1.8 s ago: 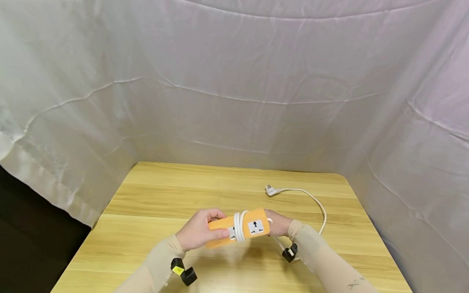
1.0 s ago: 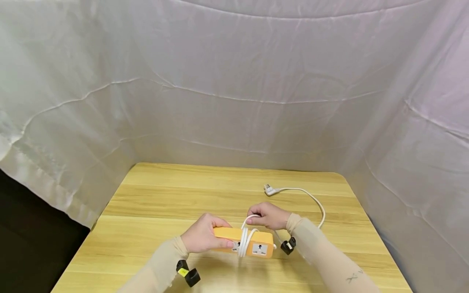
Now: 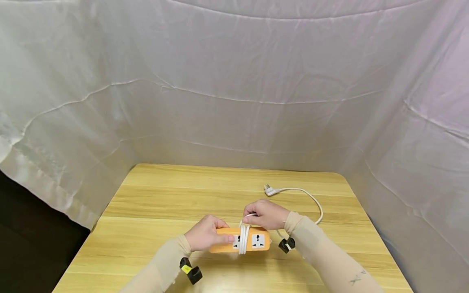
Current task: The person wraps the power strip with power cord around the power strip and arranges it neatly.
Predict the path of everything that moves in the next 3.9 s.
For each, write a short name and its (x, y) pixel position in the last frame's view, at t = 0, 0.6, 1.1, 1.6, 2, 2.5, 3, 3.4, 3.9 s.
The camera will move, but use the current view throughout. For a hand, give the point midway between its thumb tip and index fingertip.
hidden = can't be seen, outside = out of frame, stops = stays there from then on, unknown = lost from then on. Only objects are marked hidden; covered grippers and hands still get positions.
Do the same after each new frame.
orange power strip with white cord: (240, 240) (239, 237) (239, 228) (236, 222) (236, 221) (234, 220) (232, 214) (233, 215) (234, 219)
left hand: (236, 239) (236, 236) (236, 227) (233, 222) (233, 221) (232, 219) (228, 214) stops
right hand: (245, 222) (244, 221) (243, 213) (242, 211) (241, 215) (241, 222) (239, 231) (239, 239) (240, 251)

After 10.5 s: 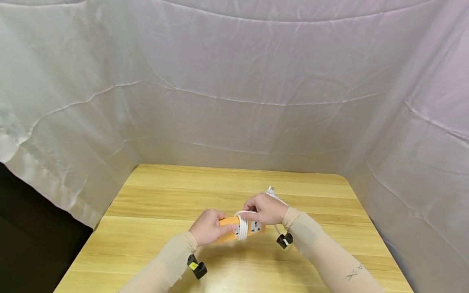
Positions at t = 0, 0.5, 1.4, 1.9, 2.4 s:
orange power strip with white cord: (239, 228) (235, 217) (234, 210) (234, 208) (232, 199)
left hand: (236, 226) (232, 217) (230, 211) (231, 210) (227, 203)

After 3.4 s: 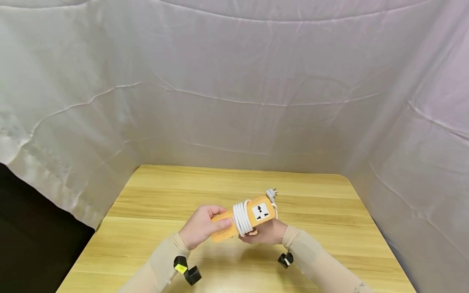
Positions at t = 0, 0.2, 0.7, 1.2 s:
orange power strip with white cord: (242, 219) (243, 220) (247, 230) (249, 233)
left hand: (234, 220) (235, 222) (239, 230) (240, 232)
right hand: (241, 233) (239, 232) (250, 224) (246, 225)

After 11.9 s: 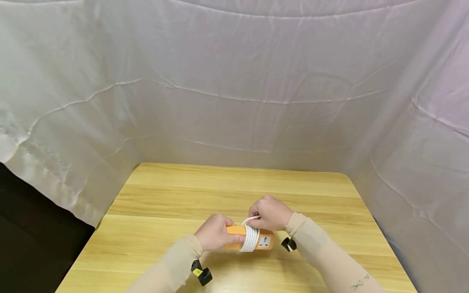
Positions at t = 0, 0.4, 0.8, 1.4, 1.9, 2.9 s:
orange power strip with white cord: (248, 238) (246, 231) (243, 222) (242, 214) (240, 212) hidden
left hand: (242, 238) (241, 230) (240, 222) (239, 214) (235, 214) unknown

